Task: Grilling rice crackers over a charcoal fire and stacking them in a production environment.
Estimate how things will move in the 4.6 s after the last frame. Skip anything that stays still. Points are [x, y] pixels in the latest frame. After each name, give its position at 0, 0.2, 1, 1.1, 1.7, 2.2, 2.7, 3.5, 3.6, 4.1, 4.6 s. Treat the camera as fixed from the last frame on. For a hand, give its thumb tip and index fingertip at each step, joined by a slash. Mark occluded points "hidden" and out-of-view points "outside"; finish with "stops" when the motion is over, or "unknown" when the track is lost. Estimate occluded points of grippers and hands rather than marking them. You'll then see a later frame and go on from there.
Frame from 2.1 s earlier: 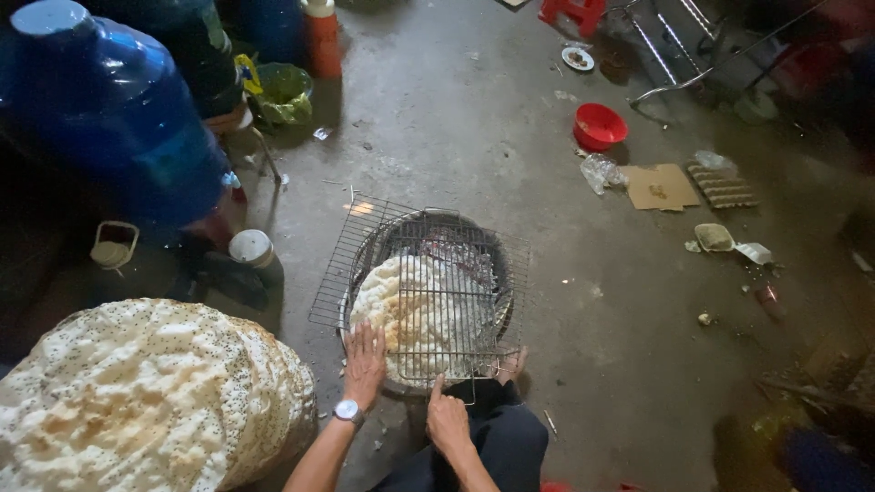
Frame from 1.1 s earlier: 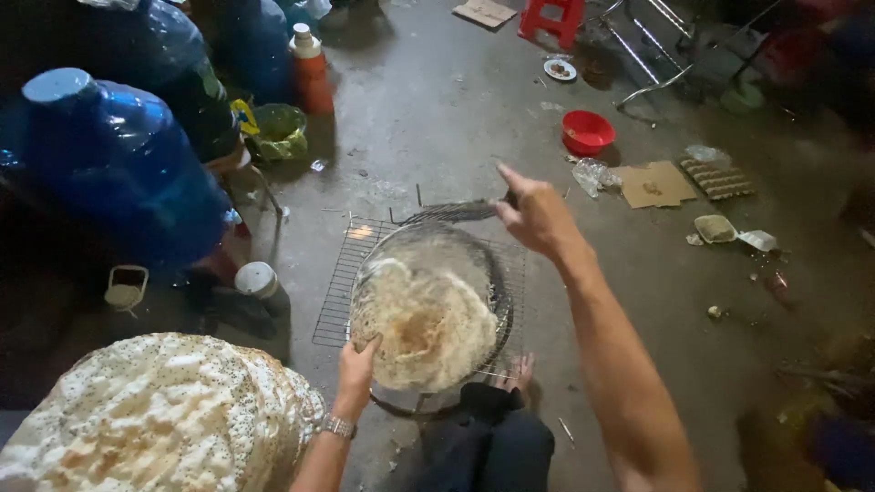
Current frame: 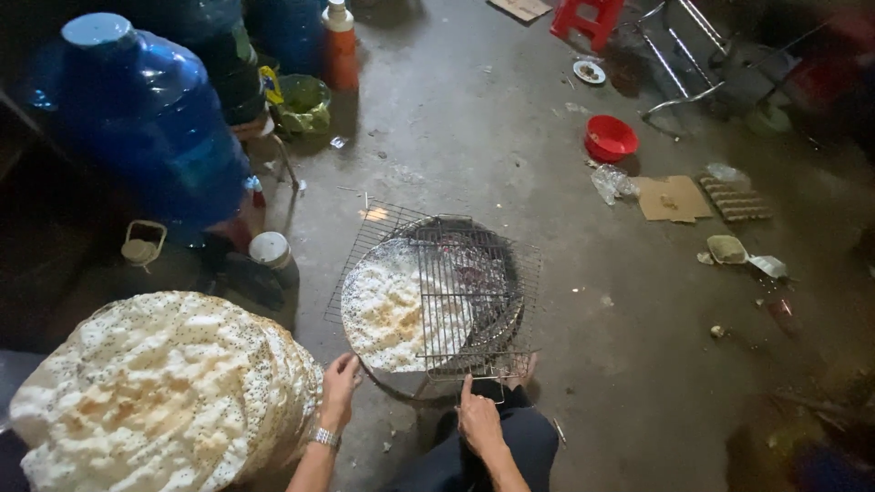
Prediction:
round sesame rice cracker: [406, 306] [404, 307] [404, 307] [403, 308] [402, 310] [401, 310] [404, 311] [403, 308] [405, 302] [441, 289] [417, 318]
wire grill rack with handle: [473, 301] [474, 301] [472, 300] [473, 301] [473, 303] [473, 304] [474, 304] [476, 304] [480, 296] [483, 222] [470, 280]
left hand: [356, 361]/[350, 354] [357, 391]/[361, 386] [395, 384]/[388, 363] [400, 382]/[389, 351] [399, 374]/[394, 332] [392, 362]/[396, 330] [394, 364]/[399, 331] [397, 357]/[409, 334] [403, 344]/[414, 329] [403, 301]/[399, 294] [374, 335]/[381, 338]
right hand: [458, 409]/[470, 376] [456, 408]/[469, 376] [456, 409]/[468, 376] [456, 409]/[468, 376] [456, 412]/[467, 379] [455, 412]/[467, 381] [456, 413]/[468, 382] [464, 410]/[476, 375] [476, 396]/[489, 360] [533, 235]/[544, 191] [472, 361]/[484, 320]

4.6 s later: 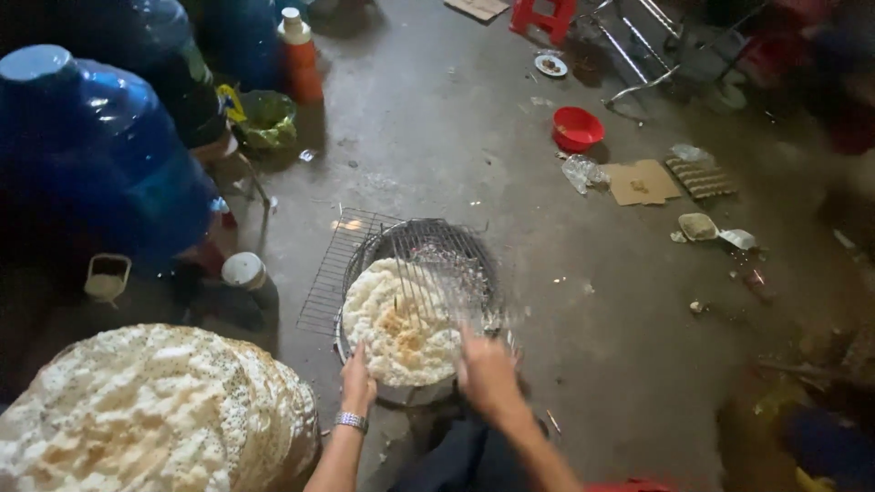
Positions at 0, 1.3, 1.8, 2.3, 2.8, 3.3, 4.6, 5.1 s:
round sesame rice cracker: [402, 323] [419, 326] [419, 326] [417, 326] [418, 327] [418, 327] [423, 308] [420, 317]
wire grill rack with handle: [448, 280] [446, 313] [445, 311] [444, 310] [443, 312] [444, 312] [455, 278] [455, 213]
left hand: [359, 344]/[368, 346] [369, 386]/[360, 376] [381, 393]/[362, 353] [370, 386]/[373, 343] [374, 381]/[376, 339] [375, 380]/[376, 339] [410, 328]/[421, 311] [365, 339]/[358, 345]
right hand: [457, 360]/[465, 319] [423, 410]/[435, 379] [424, 412]/[434, 380] [423, 413]/[433, 382] [423, 415]/[433, 383] [424, 414]/[433, 383] [479, 333]/[486, 293] [501, 210]/[500, 190]

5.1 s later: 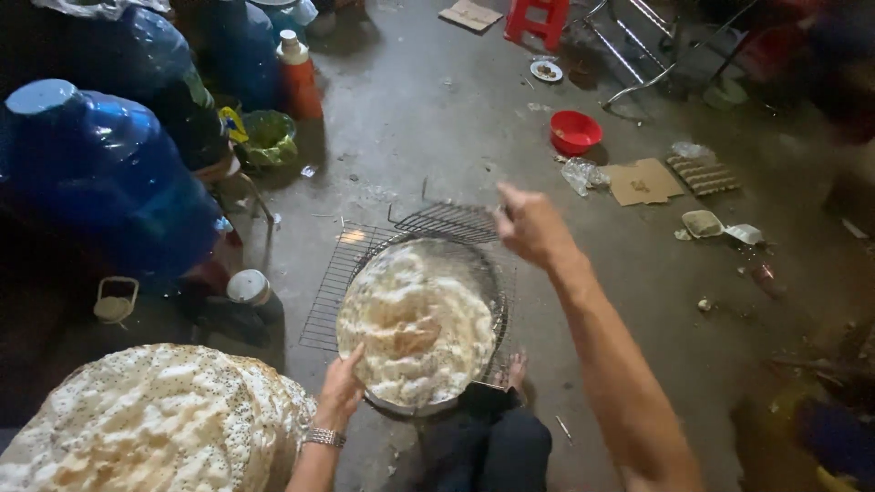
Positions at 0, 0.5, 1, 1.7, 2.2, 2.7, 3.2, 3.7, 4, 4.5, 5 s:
round sesame rice cracker: [416, 324] [391, 324] [391, 324] [388, 324] [388, 323] [388, 323] [389, 323] [397, 301] [420, 321] [418, 334] [421, 335]
wire grill rack with handle: [448, 221] [449, 314] [453, 315] [450, 314] [450, 314] [452, 314] [453, 315] [455, 250] [448, 221] [437, 316] [442, 322]
left hand: [360, 347]/[352, 354] [342, 346]/[345, 355] [345, 351]/[352, 358] [395, 397]/[370, 358] [380, 380]/[389, 346] [381, 377]/[392, 346] [391, 373]/[396, 349] [394, 317]/[399, 311] [367, 323]/[365, 317] [364, 356]/[365, 362] [362, 360]/[372, 377]
right hand: [495, 218]/[493, 197] [444, 420]/[453, 383] [449, 424]/[464, 391] [446, 426]/[462, 392] [446, 427]/[461, 392] [445, 428]/[461, 392] [446, 428]/[462, 392] [510, 278]/[516, 252] [493, 212]/[498, 187] [422, 417]/[434, 373] [416, 424]/[433, 393]

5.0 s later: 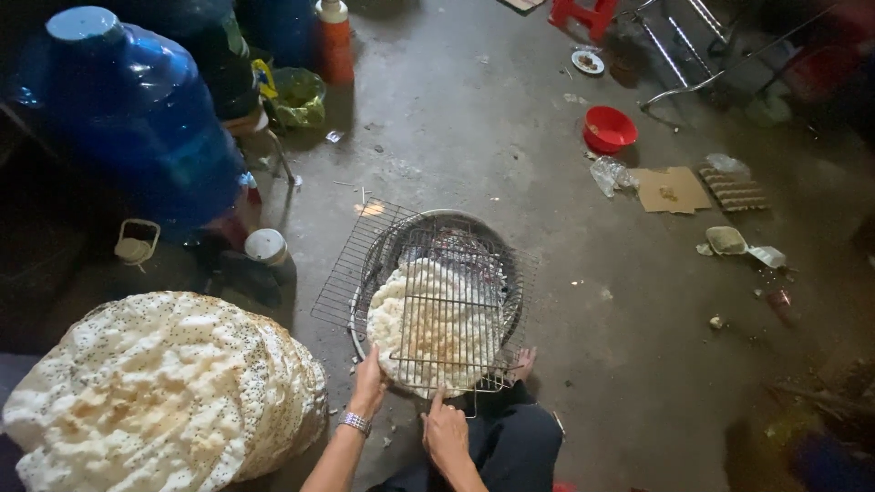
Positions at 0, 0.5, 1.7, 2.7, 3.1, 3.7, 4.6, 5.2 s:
round sesame rice cracker: [433, 327] [432, 328] [430, 328] [430, 329] [431, 328] [431, 330] [454, 297] [396, 301]
wire grill rack with handle: [457, 316] [457, 316] [455, 313] [456, 314] [457, 313] [458, 315] [469, 262] [473, 276]
left hand: [374, 346]/[383, 365] [370, 364]/[367, 355] [374, 369]/[384, 332] [376, 367]/[388, 331] [376, 367]/[388, 331] [378, 366]/[388, 332] [430, 309]/[436, 296] [348, 311]/[344, 329]
right hand: [423, 415]/[443, 386] [425, 415]/[443, 386] [424, 418]/[443, 389] [423, 420]/[442, 391] [423, 420]/[443, 391] [423, 421]/[442, 392] [514, 316]/[521, 284] [483, 361]/[491, 318]

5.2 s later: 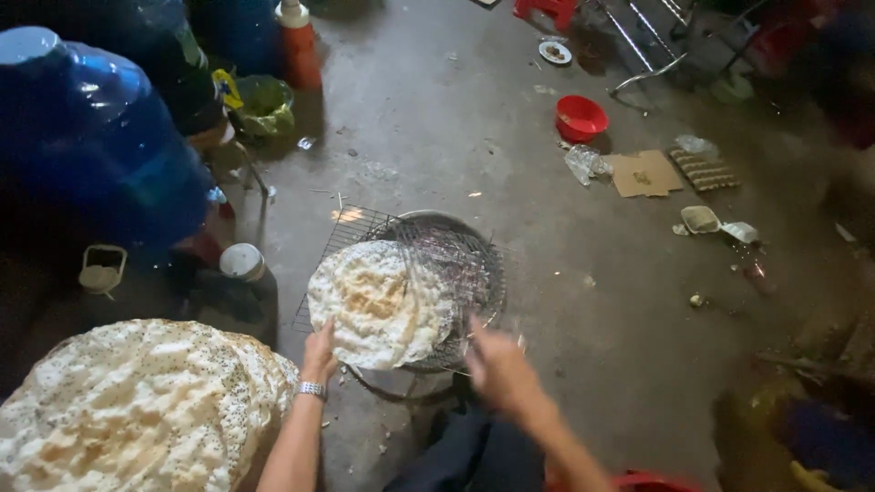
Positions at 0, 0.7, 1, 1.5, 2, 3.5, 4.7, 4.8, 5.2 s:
round sesame rice cracker: [380, 303] [381, 297] [380, 297] [378, 297] [379, 296] [374, 291] [453, 314] stops
wire grill rack with handle: [451, 273] [454, 306] [453, 306] [453, 305] [453, 304] [453, 291] [434, 304] [432, 306] [442, 308]
left hand: [332, 317]/[328, 335] [328, 345]/[323, 346] [336, 371]/[320, 364] [350, 369]/[352, 329] [361, 359]/[366, 323] [368, 337]/[375, 322] [429, 413]/[438, 410] [421, 422]/[430, 418] [354, 436]/[366, 431]
right hand: [466, 357]/[471, 314] [439, 417]/[453, 384] [439, 416]/[452, 382] [438, 417]/[452, 383] [438, 417]/[452, 383] [460, 395]/[472, 354] [412, 412]/[428, 374] [416, 415]/[432, 378] [424, 418]/[439, 384]

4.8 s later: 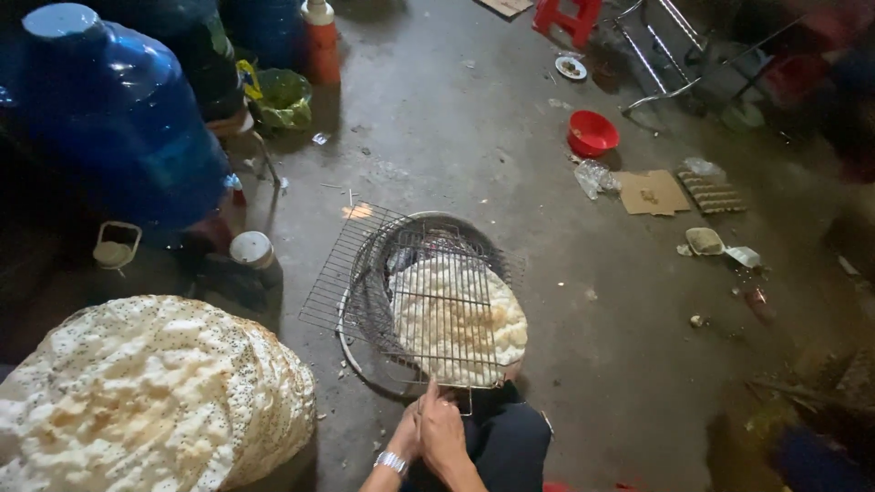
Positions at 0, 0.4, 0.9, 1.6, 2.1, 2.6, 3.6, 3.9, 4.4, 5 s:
wire grill rack with handle: [440, 309] [449, 312] [445, 314] [446, 314] [446, 316] [445, 316] [448, 316] [448, 316] [447, 313] [453, 267]
left hand: [421, 424]/[429, 421] [355, 432]/[366, 428] [354, 438]/[366, 438] [356, 439]/[368, 439] [362, 414]/[371, 412] [366, 403]/[372, 399] [367, 408]/[372, 403] [368, 411]/[374, 406] [378, 417]/[381, 411] [471, 385]/[478, 358]
right hand: [418, 415]/[435, 380] [424, 420]/[441, 387] [422, 423]/[437, 390] [422, 425]/[439, 394] [422, 427]/[438, 394] [421, 427]/[437, 395] [422, 426]/[439, 394] [423, 427]/[441, 393] [422, 425]/[441, 393] [476, 323]/[489, 278]

